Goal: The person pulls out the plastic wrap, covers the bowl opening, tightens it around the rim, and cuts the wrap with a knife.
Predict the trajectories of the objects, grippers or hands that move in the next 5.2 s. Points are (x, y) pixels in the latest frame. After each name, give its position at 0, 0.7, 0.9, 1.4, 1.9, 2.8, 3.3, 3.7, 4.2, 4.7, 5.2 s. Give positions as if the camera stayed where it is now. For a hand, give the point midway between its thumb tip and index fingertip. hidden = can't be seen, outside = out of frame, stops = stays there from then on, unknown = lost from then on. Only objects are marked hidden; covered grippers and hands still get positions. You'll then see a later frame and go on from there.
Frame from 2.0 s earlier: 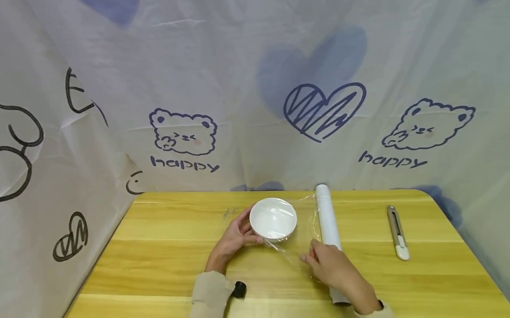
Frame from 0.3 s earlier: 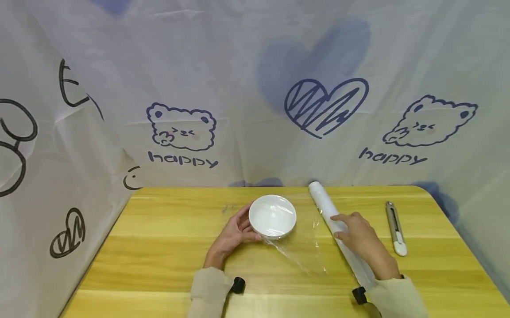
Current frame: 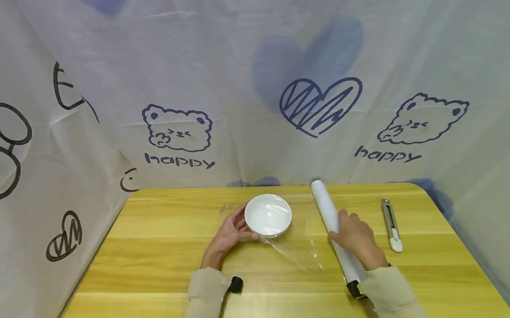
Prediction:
roll of plastic wrap: (335, 233) (345, 238) (351, 241) stops

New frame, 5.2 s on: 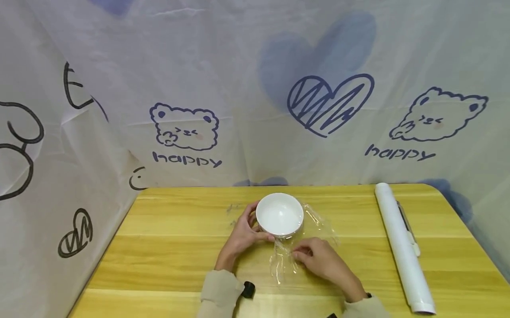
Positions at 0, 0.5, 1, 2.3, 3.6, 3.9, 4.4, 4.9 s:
right hand: (288, 248) (278, 248) unknown

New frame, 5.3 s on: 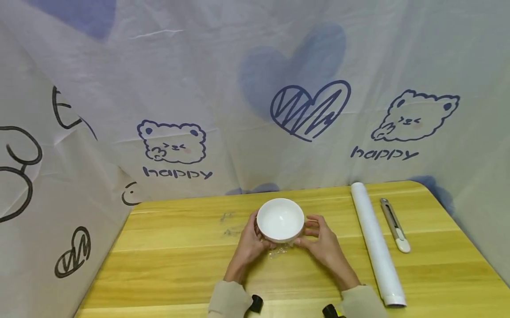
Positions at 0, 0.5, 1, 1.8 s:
left hand: (266, 224) (268, 224) (272, 224) (277, 225)

